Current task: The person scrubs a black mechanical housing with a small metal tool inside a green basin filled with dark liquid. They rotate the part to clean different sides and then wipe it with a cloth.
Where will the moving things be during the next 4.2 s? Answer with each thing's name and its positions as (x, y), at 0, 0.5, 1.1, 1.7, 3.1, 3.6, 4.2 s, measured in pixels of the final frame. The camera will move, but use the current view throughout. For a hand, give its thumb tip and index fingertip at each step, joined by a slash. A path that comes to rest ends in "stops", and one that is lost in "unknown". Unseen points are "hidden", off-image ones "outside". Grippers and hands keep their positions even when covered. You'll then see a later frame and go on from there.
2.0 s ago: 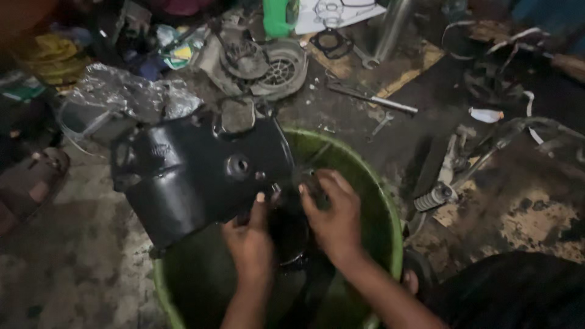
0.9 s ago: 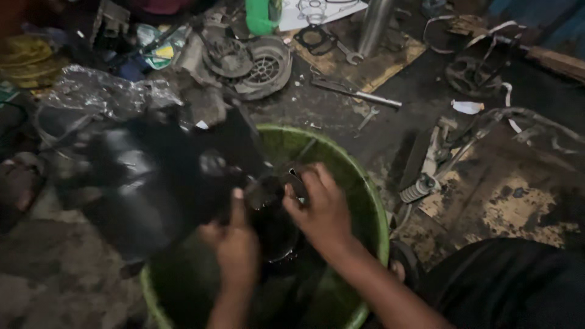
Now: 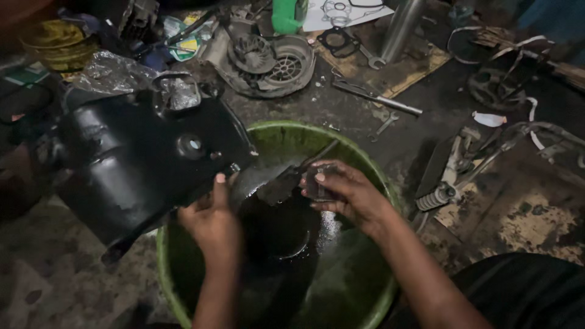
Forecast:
black mechanical housing: (142, 164) (151, 160) (149, 161) (161, 161) (215, 165) (204, 166) (215, 166)
small metallic scrubbing tool: (319, 184) (306, 195) (326, 179) (315, 184) (323, 180) (330, 173) (316, 179)
left hand: (221, 179)/(206, 176) (227, 180)/(212, 177) (221, 180)/(205, 174) (229, 178)/(218, 175) (275, 193)/(275, 190) (274, 192)/(274, 188) (271, 191)/(262, 184)
right hand: (321, 178)/(315, 170) (317, 204)/(305, 192) (319, 185)/(314, 174) (310, 196)/(311, 173) (311, 177)/(315, 178) (319, 174)/(321, 171) (307, 179)/(318, 170)

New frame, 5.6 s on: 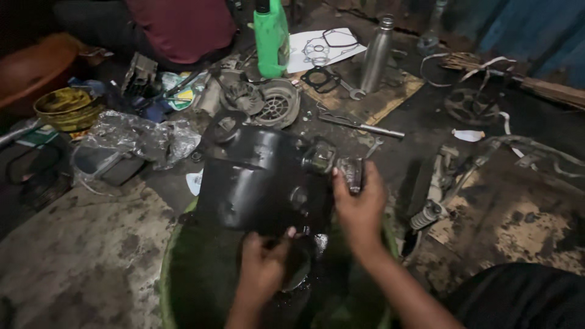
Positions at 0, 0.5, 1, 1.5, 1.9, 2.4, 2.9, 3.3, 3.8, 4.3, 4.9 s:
black mechanical housing: (265, 181) (264, 190) (270, 191) (272, 199) (257, 201) (249, 200) (233, 203) (230, 211) (312, 223) (313, 225) (292, 223)
small metallic scrubbing tool: (350, 174) (354, 170) (350, 176) (347, 177) (362, 176) (380, 155) (329, 178) (318, 194) (330, 179) (331, 172) (350, 169)
left hand: (292, 234)/(287, 243) (292, 237)/(283, 240) (296, 240)/(288, 248) (301, 244)/(293, 230) (285, 245)/(288, 235) (266, 247)/(267, 240) (263, 242)/(257, 226) (245, 242)/(243, 221) (252, 223)/(236, 193) (247, 212)/(254, 199) (231, 205)/(251, 206)
right hand: (335, 173)/(349, 167) (337, 174)/(359, 163) (334, 180)/(349, 169) (335, 182)/(349, 172) (349, 172)/(357, 169) (370, 153)/(375, 145) (343, 188)/(331, 170) (317, 205)/(314, 183) (336, 188)/(330, 171) (337, 186)/(340, 168) (360, 161)/(359, 155)

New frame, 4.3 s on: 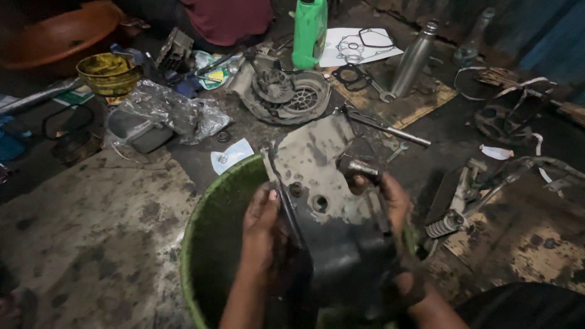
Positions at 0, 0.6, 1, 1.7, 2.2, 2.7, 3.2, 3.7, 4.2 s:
black mechanical housing: (336, 219) (316, 215) (321, 226) (330, 240) (338, 243) (340, 249) (336, 251) (328, 264) (326, 253)
small metallic scrubbing tool: (360, 169) (378, 168) (325, 179) (345, 192) (356, 186) (355, 192) (340, 190) (315, 203) (319, 206)
left hand: (273, 199)/(279, 187) (258, 190)/(276, 194) (301, 203)/(296, 202) (312, 220)/(308, 228) (316, 227)/(310, 221) (316, 235)/(316, 230) (317, 231)/(315, 221) (316, 226)/(316, 215) (318, 230)/(312, 222)
right hand: (365, 184)/(369, 166) (390, 161)/(389, 156) (325, 188)/(334, 175) (338, 185)/(353, 188) (341, 186)/(350, 185) (347, 199)/(347, 189) (353, 202)/(348, 182) (341, 210)/(332, 193) (348, 210)/(334, 189)

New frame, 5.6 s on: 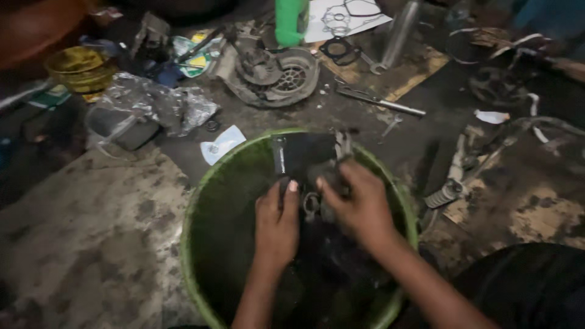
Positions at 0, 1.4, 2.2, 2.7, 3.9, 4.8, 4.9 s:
black mechanical housing: (320, 215) (304, 194) (306, 180) (290, 190) (304, 175) (299, 197) (304, 194)
small metallic scrubbing tool: (329, 177) (311, 203) (309, 204) (314, 184) (321, 181) (315, 181) (315, 187)
left hand: (301, 196)/(293, 180) (291, 189)/(286, 200) (285, 189)/(284, 197) (256, 180)/(262, 186) (291, 187)/(288, 200) (276, 189)/(261, 182) (279, 189)/(281, 197)
right hand: (322, 185)/(335, 177) (306, 211)/(310, 199) (310, 188)/(305, 190) (311, 192)/(319, 174) (314, 216)/(307, 198) (326, 198)/(311, 177) (326, 196)/(315, 180)

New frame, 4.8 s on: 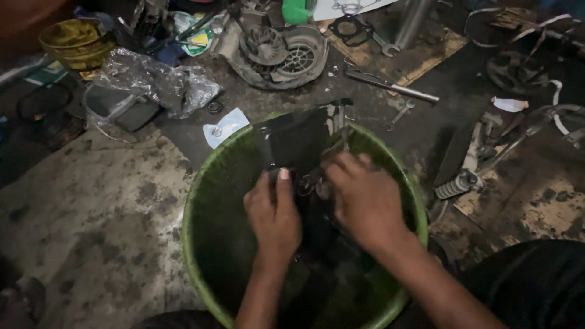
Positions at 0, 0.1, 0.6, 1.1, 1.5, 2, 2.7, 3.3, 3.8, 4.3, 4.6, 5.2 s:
black mechanical housing: (311, 187) (316, 185) (320, 190) (318, 191) (309, 171) (311, 184) (303, 169) (302, 175) (322, 202) (324, 204) (327, 209) (311, 169)
small metallic scrubbing tool: (328, 172) (328, 177) (333, 177) (328, 177) (319, 181) (344, 158) (327, 190) (334, 180) (354, 151) (361, 147) (357, 148) (297, 195)
left hand: (287, 178)/(271, 171) (290, 178)/(291, 187) (299, 177)/(294, 193) (298, 179)/(295, 189) (293, 188)/(285, 170) (280, 178)/(278, 177) (279, 173)/(282, 186) (269, 167)/(274, 177) (293, 175)/(294, 179) (293, 183)/(299, 170) (302, 186)/(306, 176) (270, 176)/(282, 184)
right hand: (339, 189)/(325, 167) (339, 187)/(329, 170) (333, 184)/(339, 166) (326, 188)/(336, 165) (321, 192)/(329, 166) (342, 168)/(357, 157) (317, 196)/(328, 180) (338, 187)/(343, 164) (343, 159)/(359, 153) (347, 157)/(362, 151) (338, 161)/(356, 160) (294, 205)/(302, 186)

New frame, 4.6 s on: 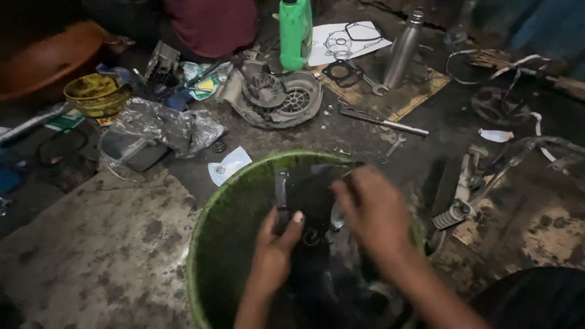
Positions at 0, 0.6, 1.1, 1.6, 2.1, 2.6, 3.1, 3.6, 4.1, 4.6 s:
black mechanical housing: (324, 239) (308, 202) (300, 208) (296, 209) (288, 206) (304, 207) (294, 209) (293, 210) (295, 211) (305, 210)
small metallic scrubbing tool: (347, 181) (295, 226) (298, 229) (325, 206) (311, 220) (332, 185) (316, 222) (317, 215) (359, 190) (323, 199)
left hand: (300, 217)/(303, 208) (270, 209)/(281, 217) (268, 209)/(280, 210) (258, 197)/(275, 202) (253, 199)/(268, 199) (268, 197)/(275, 205) (262, 200)/(277, 209) (262, 201)/(276, 210) (258, 200)/(265, 200) (278, 202)/(277, 200)
right hand: (331, 194)/(348, 192) (292, 236)/(299, 218) (292, 238)/(302, 219) (318, 212)/(327, 203) (310, 215)/(323, 199) (323, 192)/(333, 181) (307, 223)/(319, 206) (312, 218)/(319, 200) (346, 191)/(361, 175) (322, 212)/(332, 200)

